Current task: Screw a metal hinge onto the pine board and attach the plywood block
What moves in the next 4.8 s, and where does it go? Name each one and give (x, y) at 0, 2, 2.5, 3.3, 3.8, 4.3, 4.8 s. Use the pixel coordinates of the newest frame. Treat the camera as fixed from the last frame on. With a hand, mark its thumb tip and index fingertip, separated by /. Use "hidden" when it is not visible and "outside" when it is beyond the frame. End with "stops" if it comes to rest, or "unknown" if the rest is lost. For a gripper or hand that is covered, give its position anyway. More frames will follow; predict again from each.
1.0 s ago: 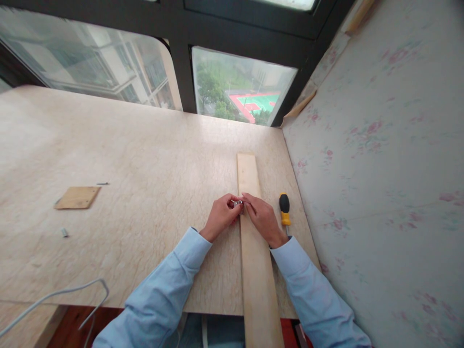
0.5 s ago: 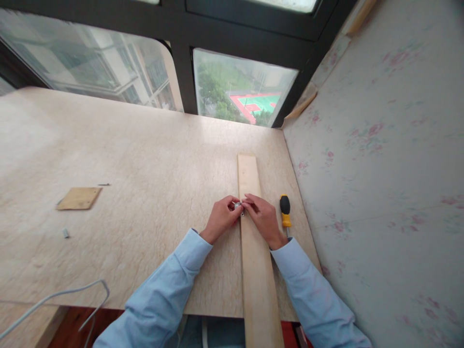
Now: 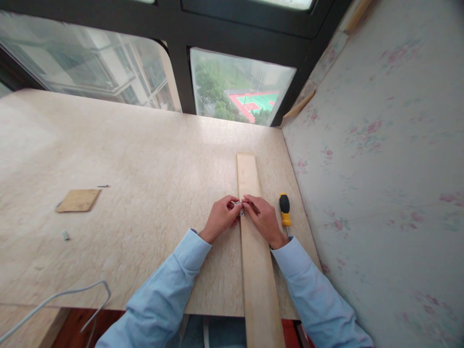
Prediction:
metal screw: (103, 186) (113, 192) (121, 197) (241, 209) (243, 212) stops
right hand: (245, 204)/(241, 197) (114, 193)/(117, 194) (127, 197)/(125, 200) (246, 208)/(243, 207) (246, 212)/(242, 213) stops

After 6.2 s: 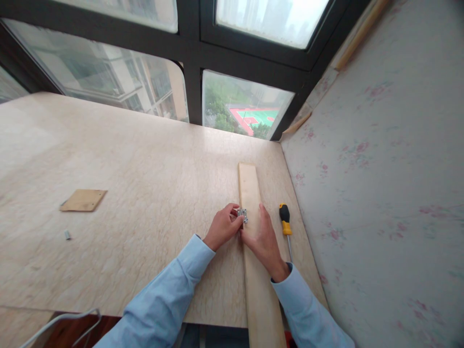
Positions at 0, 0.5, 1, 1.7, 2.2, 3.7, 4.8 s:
yellow and black screwdriver: (286, 221) (286, 221) (286, 221) (285, 217) (296, 205) (286, 191) (273, 188)
right hand: (243, 226)/(260, 203) (245, 225)/(261, 203) (251, 222)/(263, 203) (279, 217)/(284, 209) (298, 205)/(293, 202) (284, 194)/(283, 183) (262, 191)/(270, 174)

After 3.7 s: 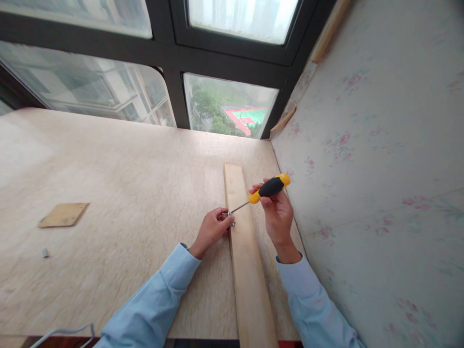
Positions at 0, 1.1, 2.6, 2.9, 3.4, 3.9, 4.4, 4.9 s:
yellow and black screwdriver: (265, 191) (252, 189) (251, 194) (254, 192) (254, 191) (255, 192) stops
right hand: (263, 195)/(263, 183) (241, 193)/(250, 175) (243, 201)/(254, 164) (244, 201)/(263, 161) (240, 198)/(261, 163) (241, 199)/(261, 162) (241, 199)/(263, 160) (242, 201)/(258, 163)

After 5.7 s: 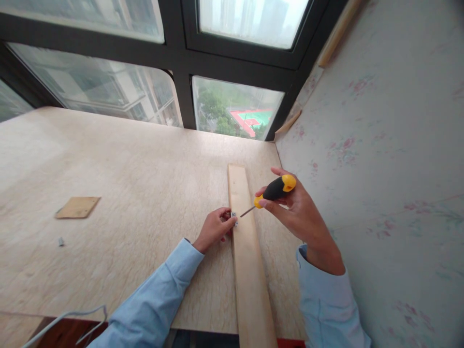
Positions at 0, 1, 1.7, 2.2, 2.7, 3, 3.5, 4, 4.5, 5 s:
yellow and black screwdriver: (270, 192) (250, 214) (261, 207) (259, 202) (254, 206) (252, 205) (255, 207) (254, 209) stops
right hand: (260, 200)/(269, 170) (246, 223)/(239, 199) (254, 215)/(253, 193) (246, 210)/(257, 199) (249, 215)/(261, 168) (252, 210)/(250, 180) (258, 214)/(255, 177) (254, 217)/(253, 177) (257, 216)/(256, 176) (259, 222)/(252, 182)

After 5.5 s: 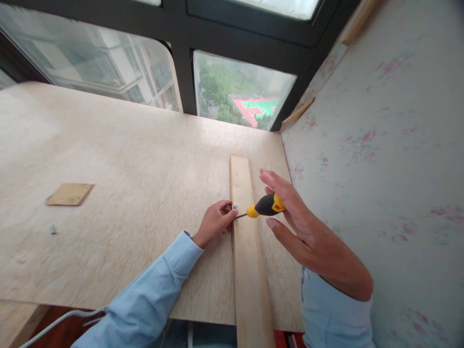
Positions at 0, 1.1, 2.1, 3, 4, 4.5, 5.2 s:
right hand: (268, 217)/(263, 175) (275, 221)/(266, 178) (259, 215)/(270, 174) (272, 218)/(266, 180) (265, 224)/(264, 179) (259, 220)/(274, 165) (270, 218)/(271, 171)

